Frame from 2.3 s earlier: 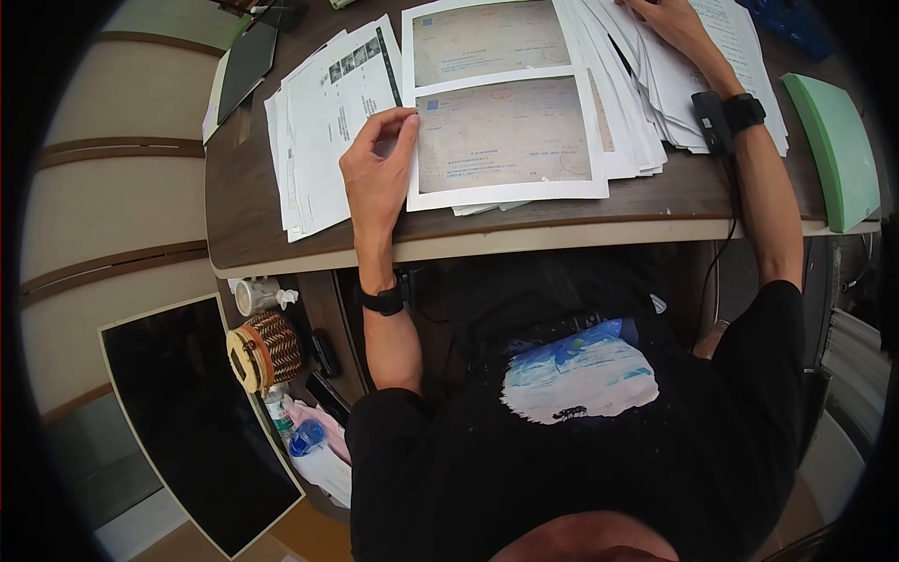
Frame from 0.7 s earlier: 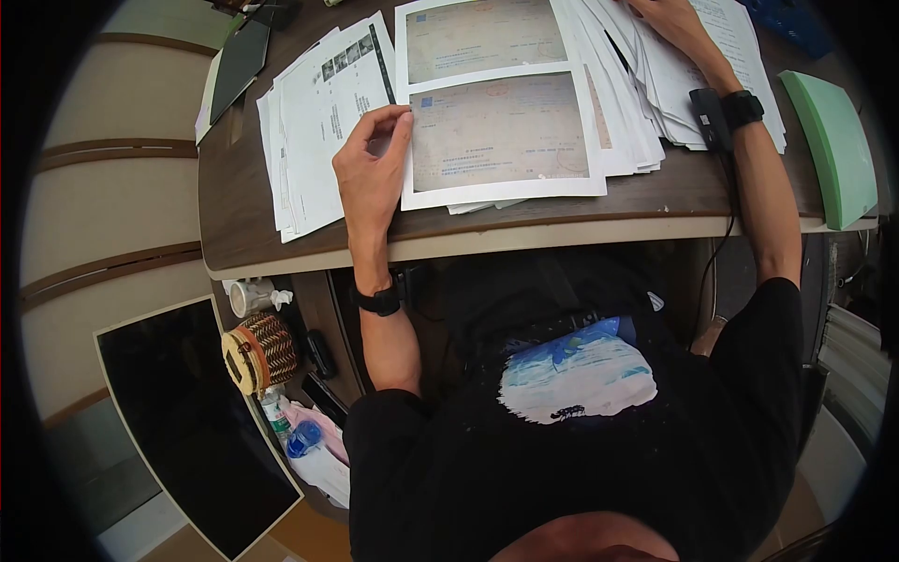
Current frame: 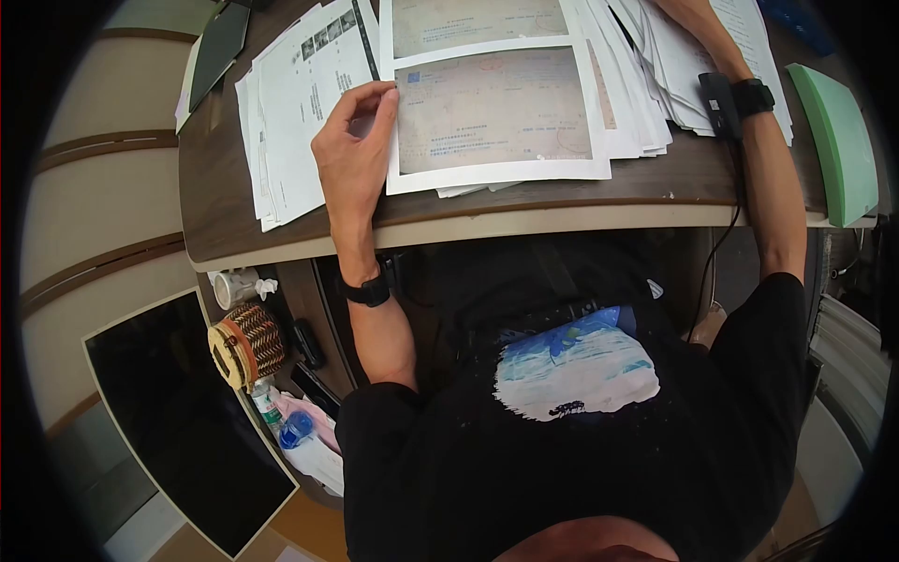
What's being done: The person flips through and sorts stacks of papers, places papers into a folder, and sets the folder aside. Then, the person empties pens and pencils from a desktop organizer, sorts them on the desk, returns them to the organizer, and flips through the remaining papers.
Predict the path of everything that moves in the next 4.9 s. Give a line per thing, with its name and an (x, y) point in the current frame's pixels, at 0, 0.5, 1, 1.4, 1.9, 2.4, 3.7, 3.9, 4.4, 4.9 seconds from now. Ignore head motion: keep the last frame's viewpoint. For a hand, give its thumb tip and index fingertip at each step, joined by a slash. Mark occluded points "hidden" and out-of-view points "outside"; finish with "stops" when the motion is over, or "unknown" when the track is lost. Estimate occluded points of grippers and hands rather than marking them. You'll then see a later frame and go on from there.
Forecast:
sheet with two gray invoices: (487, 59) (487, 59) (487, 59) (487, 58) (486, 57) (487, 58) (490, 88) (491, 90) (486, 57) (479, 56)

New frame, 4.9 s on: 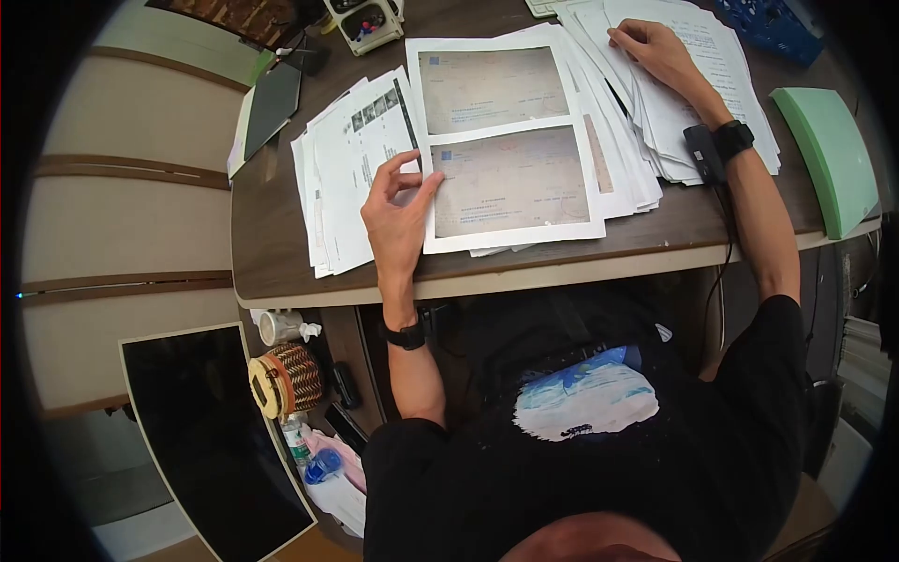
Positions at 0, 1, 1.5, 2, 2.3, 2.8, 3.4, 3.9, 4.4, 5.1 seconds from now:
sheet with two gray invoices: (501, 135) (507, 136) (521, 139) (521, 139) (521, 139) (521, 139) (521, 139) (521, 139) (515, 140) (413, 120)
bundle of printed white papers: (355, 166) (355, 166) (344, 175) (321, 168) (298, 180) (290, 185) (286, 183) (337, 154) stops
left hand: (439, 179)/(417, 153) (439, 178)/(426, 167) (435, 182)/(418, 164) (353, 214)/(322, 175) (361, 217)/(313, 188) (351, 217)/(318, 195) (379, 213)/(345, 185) (454, 213)/(427, 192) (441, 208)/(417, 185) (337, 202)/(336, 197)

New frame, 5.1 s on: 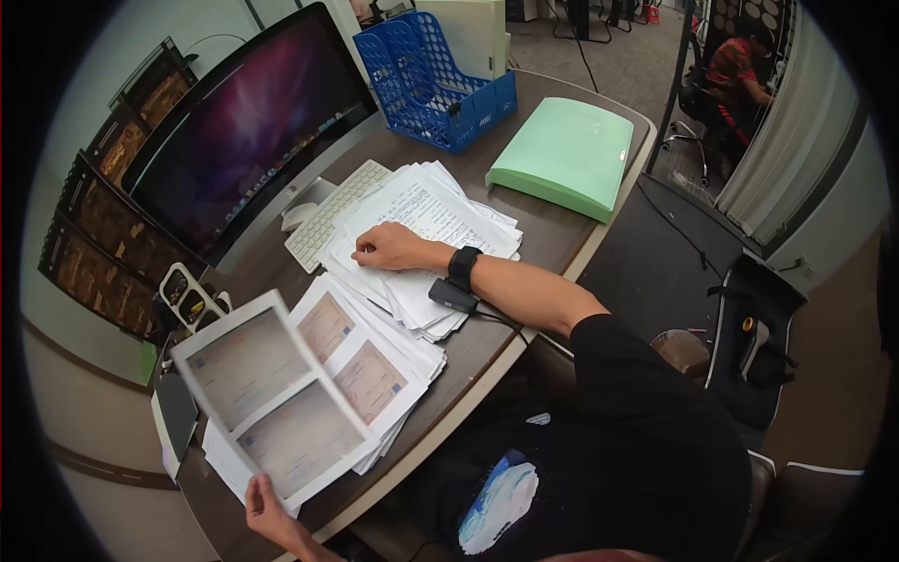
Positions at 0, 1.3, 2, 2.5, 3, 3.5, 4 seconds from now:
sheet with two gray invoices: (275, 400) (245, 460) (245, 460) hidden hidden hidden hidden
sheet with two pink invoices: (351, 354) (327, 374) (299, 388) (252, 455) (251, 456) (251, 456) hidden
pastel drawing sheet: hidden hidden (381, 361) (381, 361) (342, 380) (311, 390) (260, 453)
left hand: (261, 476)/(259, 473) (314, 440)/(292, 433) (277, 453)/(277, 452) (247, 505)/(242, 506) (315, 438)/(292, 433) (287, 454)/(281, 454) (251, 501)/(244, 504)

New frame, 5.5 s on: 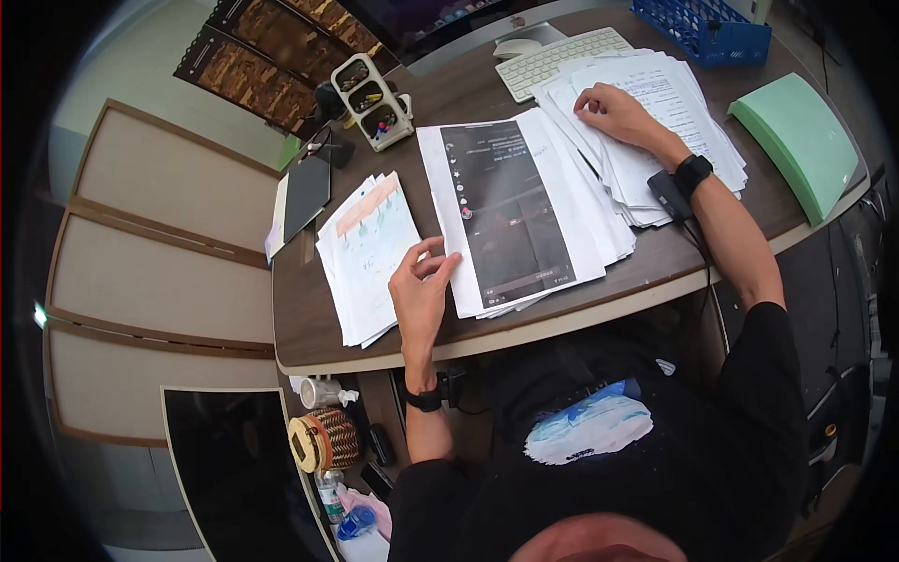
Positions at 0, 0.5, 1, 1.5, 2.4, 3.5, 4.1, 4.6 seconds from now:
dark screenshot printout: (508, 211) (389, 223) (385, 253) (385, 253) (385, 253) (385, 253) hidden hidden
sheet with table and photos: hidden (515, 209) (515, 209) (509, 211) (519, 214) (384, 226) (390, 249) (390, 249)
left hand: (454, 257)/(441, 245) (344, 278)/(342, 275) (410, 270)/(397, 264) (452, 260)/(435, 243) (473, 263)/(449, 251) (352, 283)/(338, 279) (395, 276)/(380, 270) (467, 262)/(446, 251)

